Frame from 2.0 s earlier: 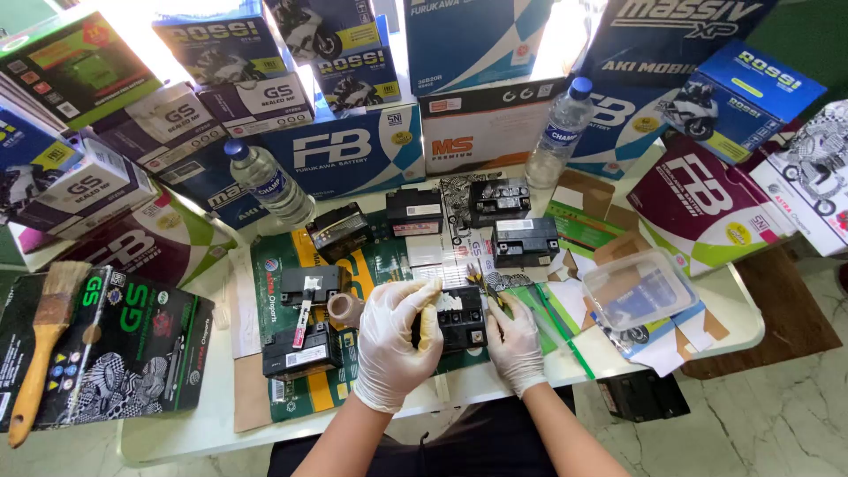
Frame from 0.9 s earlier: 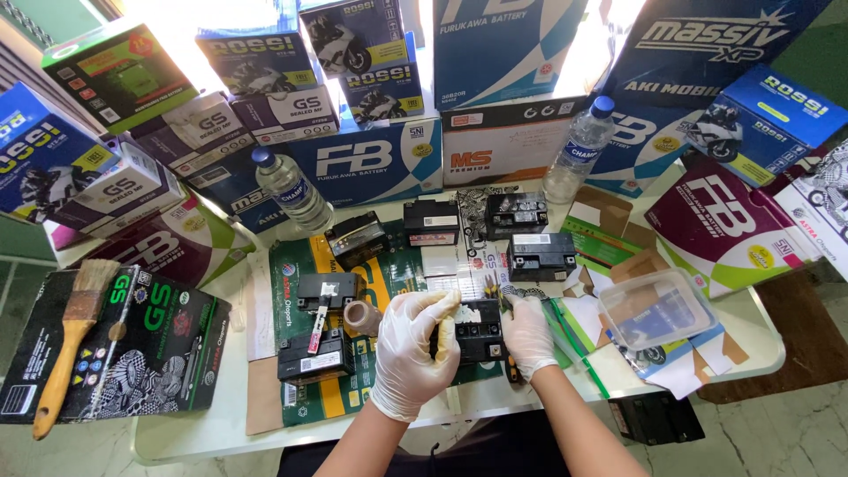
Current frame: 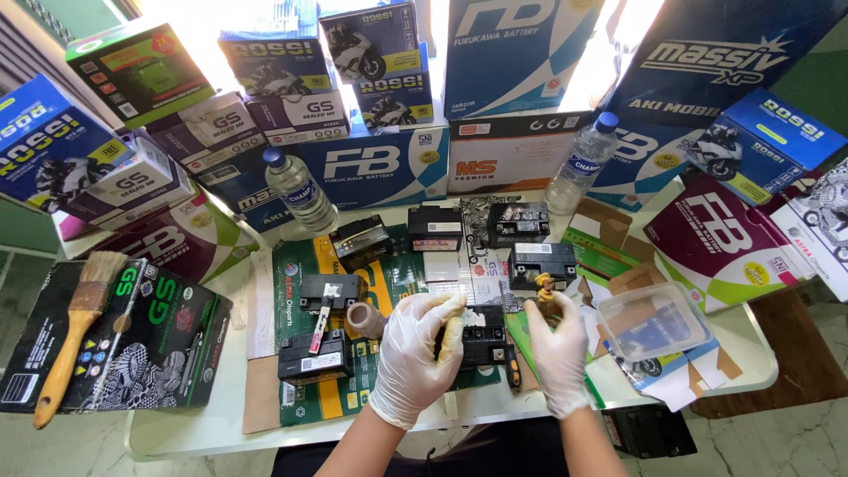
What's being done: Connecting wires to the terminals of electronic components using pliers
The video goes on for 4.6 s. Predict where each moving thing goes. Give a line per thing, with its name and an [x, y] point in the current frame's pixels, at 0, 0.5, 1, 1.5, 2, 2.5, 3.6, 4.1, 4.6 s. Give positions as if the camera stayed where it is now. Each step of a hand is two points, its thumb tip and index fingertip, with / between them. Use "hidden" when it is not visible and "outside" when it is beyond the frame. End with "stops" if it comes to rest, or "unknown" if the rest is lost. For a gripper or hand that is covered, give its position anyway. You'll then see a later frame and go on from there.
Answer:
yellow and grey handled pliers: [546, 297] [571, 337] [479, 351] [468, 357] [476, 326] [456, 329] [438, 330] [438, 330] [450, 323]
left hand: [454, 320]/[462, 300] [485, 367]/[456, 311] [477, 372]/[473, 372] [456, 360]/[481, 365] [415, 373]/[407, 345] [406, 355]/[404, 317] [437, 360]/[410, 302] [435, 363]/[408, 302] [427, 363]/[405, 314]
right hand: [528, 304]/[540, 296] [546, 359]/[555, 338] [472, 397]/[485, 372] [482, 424]/[539, 325] [488, 355]/[515, 276] [451, 364]/[477, 272] [434, 363]/[452, 269] [433, 366]/[452, 268] [448, 356]/[466, 268]

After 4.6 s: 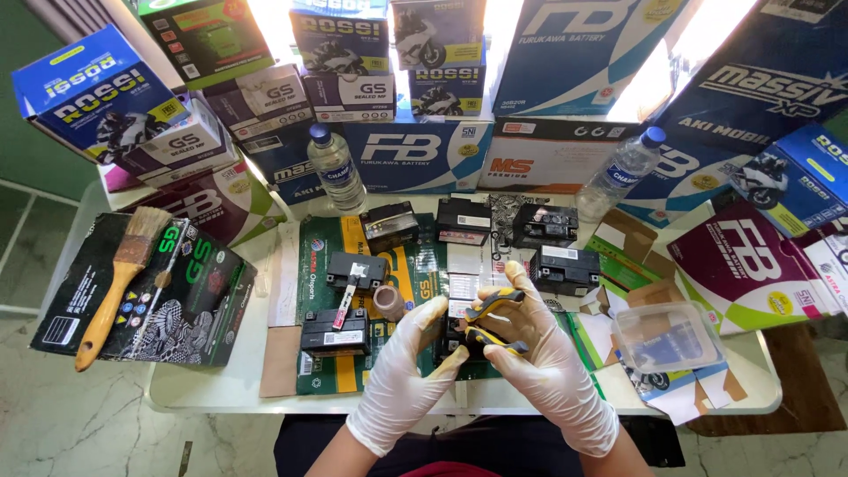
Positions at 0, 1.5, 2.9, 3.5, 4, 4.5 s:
left hand: [462, 351]/[443, 302] [452, 354]/[450, 317] [455, 353]/[445, 318] [456, 351]/[442, 318] [456, 351]/[454, 319] [451, 348]/[441, 317]
right hand: [489, 348]/[510, 265] [490, 356]/[512, 274] [488, 361]/[511, 284] [502, 338]/[518, 269] [501, 339]/[519, 270] [500, 347]/[524, 276]

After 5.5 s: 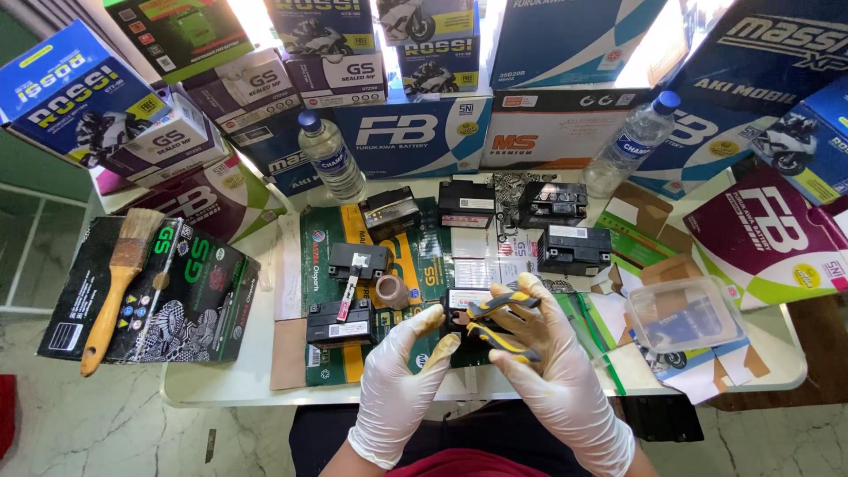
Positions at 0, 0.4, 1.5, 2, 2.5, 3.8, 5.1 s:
left hand: [453, 342]/[438, 309] [453, 343]/[445, 314] [455, 345]/[452, 317] [447, 339]/[440, 308] [454, 342]/[445, 309] [455, 343]/[449, 317] [457, 339]/[456, 310]
right hand: [495, 357]/[520, 278] [493, 345]/[514, 266] [503, 350]/[524, 276] [501, 359]/[521, 283] [504, 336]/[516, 263] [498, 362]/[529, 286] [508, 349]/[529, 275]

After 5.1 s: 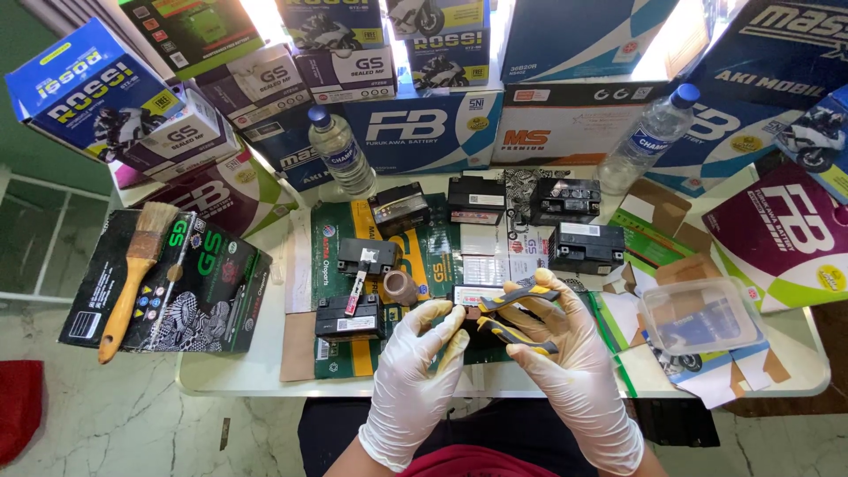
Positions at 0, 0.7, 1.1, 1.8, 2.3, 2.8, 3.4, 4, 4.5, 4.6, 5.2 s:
left hand: [461, 337]/[460, 308] [461, 325]/[463, 311] [463, 322]/[463, 307] [430, 312]/[421, 276] [352, 298]/[336, 267] [368, 327]/[365, 295] [369, 331]/[372, 308] [371, 325]/[371, 312] stops
right hand: [512, 349]/[536, 274] [522, 341]/[543, 273] [525, 335]/[545, 268] [520, 335]/[543, 270] stops

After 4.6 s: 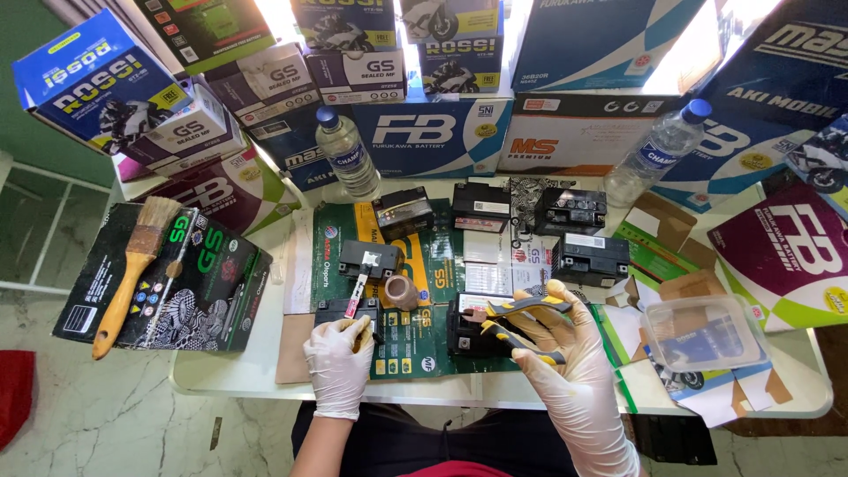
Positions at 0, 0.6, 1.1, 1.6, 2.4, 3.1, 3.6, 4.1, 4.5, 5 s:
yellow and grey handled pliers: [522, 322] [521, 322] [521, 323] [520, 323] [539, 326] [531, 335] [521, 329] [508, 334] [521, 324] [517, 323]
left hand: [367, 330]/[367, 317] [369, 330]/[366, 318] [367, 330]/[365, 317] [353, 322]/[353, 306] [492, 362]/[449, 288] [509, 348]/[469, 277] [508, 352]/[469, 280] [504, 375]/[468, 281] [509, 348]/[469, 279] [508, 350]/[468, 278]
right hand: [519, 350]/[551, 283] [518, 351]/[551, 283] [518, 352]/[550, 284] [520, 351]/[552, 285] [560, 345]/[563, 288] [524, 364]/[559, 286] [512, 370]/[559, 276] [496, 383]/[532, 292] [515, 358]/[551, 269] [511, 358]/[540, 266]

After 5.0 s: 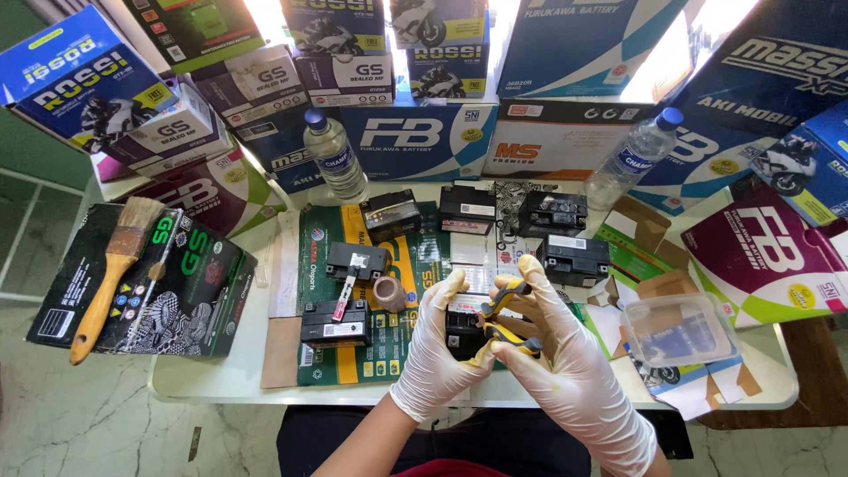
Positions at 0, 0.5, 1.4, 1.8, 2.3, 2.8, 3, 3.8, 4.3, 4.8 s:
yellow and grey handled pliers: [506, 315] [511, 312] [521, 321] [520, 324] [521, 326] [522, 320] [520, 316] [517, 316] [523, 310] [531, 307]
left hand: [497, 343]/[458, 274] [498, 342]/[459, 275] [452, 317]/[460, 276] [452, 318]/[461, 279] [454, 319]/[461, 277] [455, 320]/[465, 278] [453, 319]/[463, 279] [450, 319]/[460, 278] [452, 319]/[461, 278] [454, 323]/[468, 295]
right hand: [501, 349]/[528, 261] [508, 340]/[526, 258] [513, 328]/[542, 282] [511, 333]/[539, 287] [513, 355]/[541, 282] [506, 350]/[540, 274] [504, 346]/[541, 270] [499, 344]/[534, 270] [507, 336]/[540, 267] [517, 329]/[548, 268]

